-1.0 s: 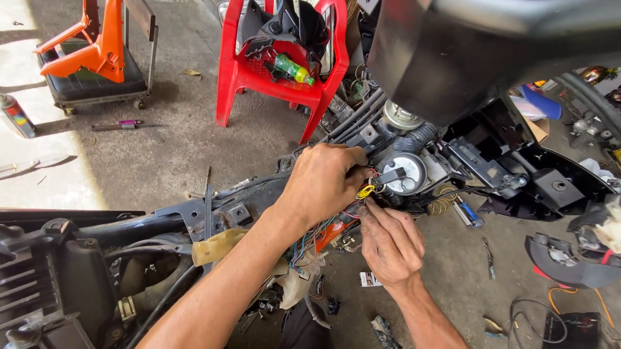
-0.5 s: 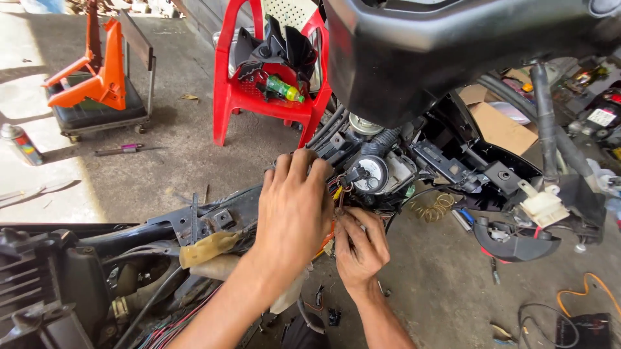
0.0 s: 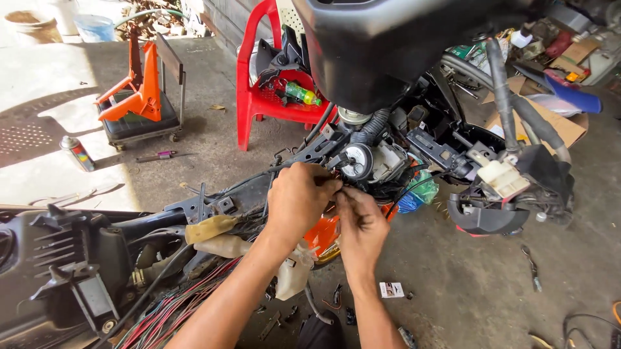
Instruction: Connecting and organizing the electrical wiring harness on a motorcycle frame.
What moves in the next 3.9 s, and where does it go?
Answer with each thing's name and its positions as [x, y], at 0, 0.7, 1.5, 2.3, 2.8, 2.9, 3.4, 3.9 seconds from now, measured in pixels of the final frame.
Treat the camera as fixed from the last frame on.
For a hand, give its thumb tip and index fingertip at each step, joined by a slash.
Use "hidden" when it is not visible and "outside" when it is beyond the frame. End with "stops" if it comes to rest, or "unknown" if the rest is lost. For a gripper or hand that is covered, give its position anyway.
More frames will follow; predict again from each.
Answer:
left hand: [335, 185]/[329, 182] [323, 182]/[325, 181] [323, 182]/[315, 189] [323, 188]/[324, 191] [326, 194]/[324, 202] [322, 199]/[324, 206] [324, 193]/[321, 196] [326, 190]/[324, 192]
right hand: [343, 198]/[343, 189] [325, 197]/[323, 196] [325, 205]/[323, 195] [327, 203]/[321, 196] [334, 206]/[327, 209] [334, 203]/[326, 210] [335, 201]/[327, 196] [337, 210]/[335, 203]

